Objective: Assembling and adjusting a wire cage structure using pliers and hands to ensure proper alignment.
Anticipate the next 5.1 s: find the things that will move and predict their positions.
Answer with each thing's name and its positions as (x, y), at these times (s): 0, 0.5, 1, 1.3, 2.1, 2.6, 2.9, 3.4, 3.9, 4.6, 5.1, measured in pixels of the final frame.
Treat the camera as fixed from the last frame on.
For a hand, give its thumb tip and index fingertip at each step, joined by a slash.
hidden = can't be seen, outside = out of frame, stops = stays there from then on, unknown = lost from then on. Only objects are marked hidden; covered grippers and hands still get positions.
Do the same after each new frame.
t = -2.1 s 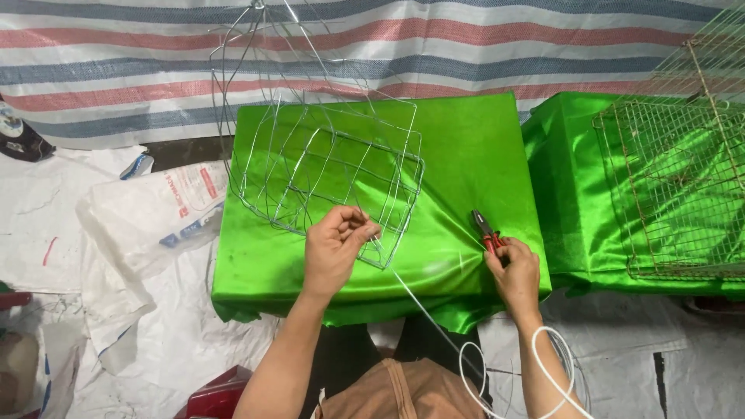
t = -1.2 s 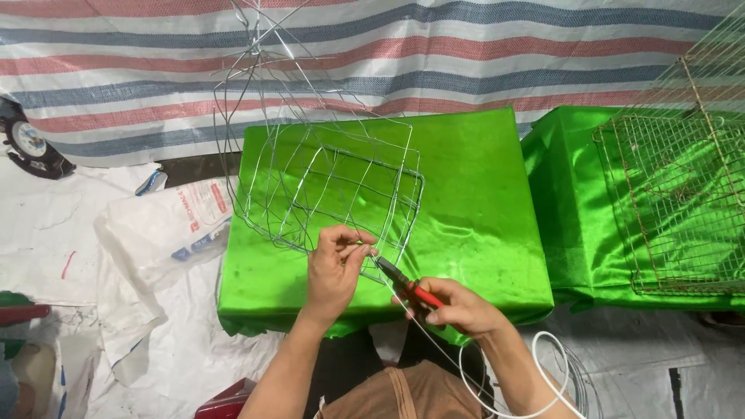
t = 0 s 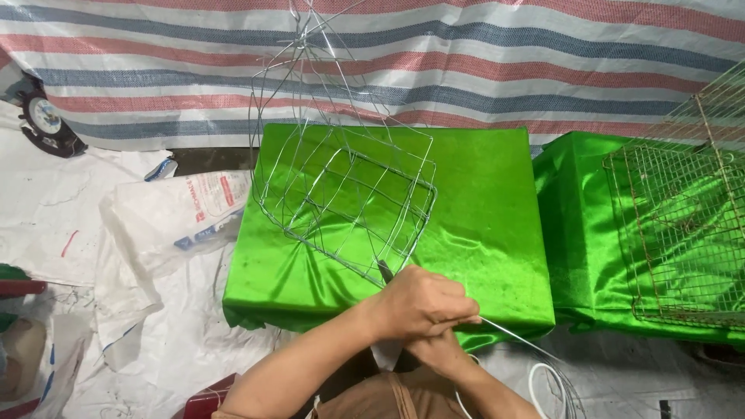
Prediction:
silver wire cage frame: (342, 165) (348, 167) (350, 170) (356, 169) (345, 179) (344, 180) (345, 177) (364, 177) (367, 183) (373, 188) (376, 187)
red-handled pliers: (389, 277) (398, 309) (402, 303) (412, 306) (453, 251) stops
long thin wire strand: (512, 334) (542, 284) (514, 286) (519, 288) (451, 350) (515, 309) (502, 291) (507, 278) (497, 268) (508, 263) (507, 253)
left hand: (473, 321)/(462, 317) (469, 272)/(471, 270) (369, 270)/(371, 258) (380, 269)/(380, 263) (393, 262)/(385, 258) (389, 264)/(383, 266) (388, 275)/(375, 265) (378, 285)/(379, 277) (369, 270)/(377, 272) stops
right hand: (407, 335)/(403, 325) (403, 320)/(408, 316) (406, 339)/(398, 324) (410, 344)/(415, 341) (449, 279)/(461, 270) (398, 265)/(391, 265) (393, 268)/(379, 267) (396, 273)/(383, 278) (388, 263)/(389, 270) (383, 268)/(394, 280) (383, 263)/(397, 271)

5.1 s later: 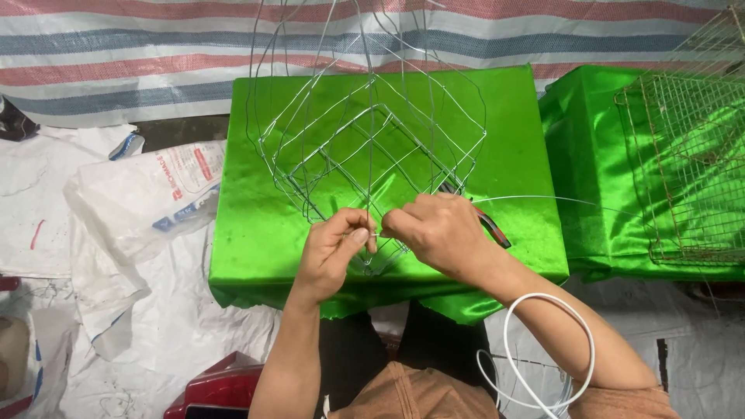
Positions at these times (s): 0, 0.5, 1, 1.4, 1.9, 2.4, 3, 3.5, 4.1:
red-handled pliers: (461, 200) (461, 200) (461, 200) (461, 200) (461, 209) (467, 208) (490, 219) (426, 246) (414, 241)
long thin wire strand: (530, 197) (533, 196) (537, 205) (537, 212) (506, 295) (515, 291) (516, 291) (528, 289) (506, 287)
left hand: (364, 230)/(379, 230) (363, 228)/(379, 223) (365, 232)/(379, 234) (367, 225)/(382, 219) (372, 223)/(383, 214) (372, 223)/(387, 211) (372, 220)/(388, 216) stops
right hand: (384, 221)/(400, 228) (383, 221)/(405, 232) (385, 227)/(404, 233) (398, 228)/(402, 232) (475, 231)/(490, 216) (468, 233)/(480, 233) (494, 249)/(505, 246) (429, 267)/(420, 256) (414, 245)/(413, 247)

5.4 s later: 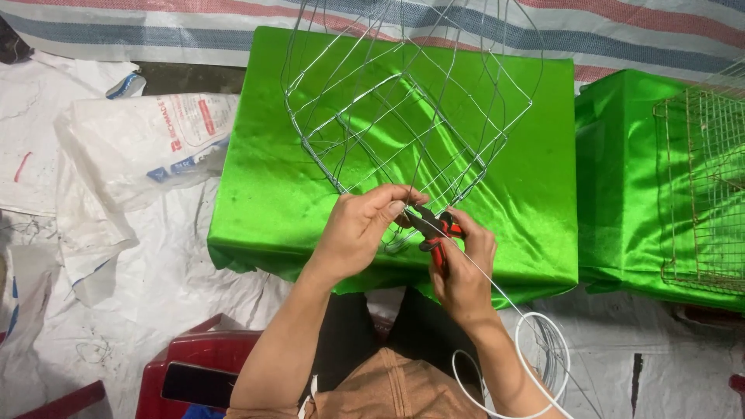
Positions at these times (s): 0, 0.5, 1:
silver wire cage frame: (407, 111) (405, 100) (410, 85)
long thin wire strand: (512, 305) (502, 306) (482, 289)
right hand: (436, 244)/(431, 237) (446, 257)/(437, 244) (454, 248)/(450, 231)

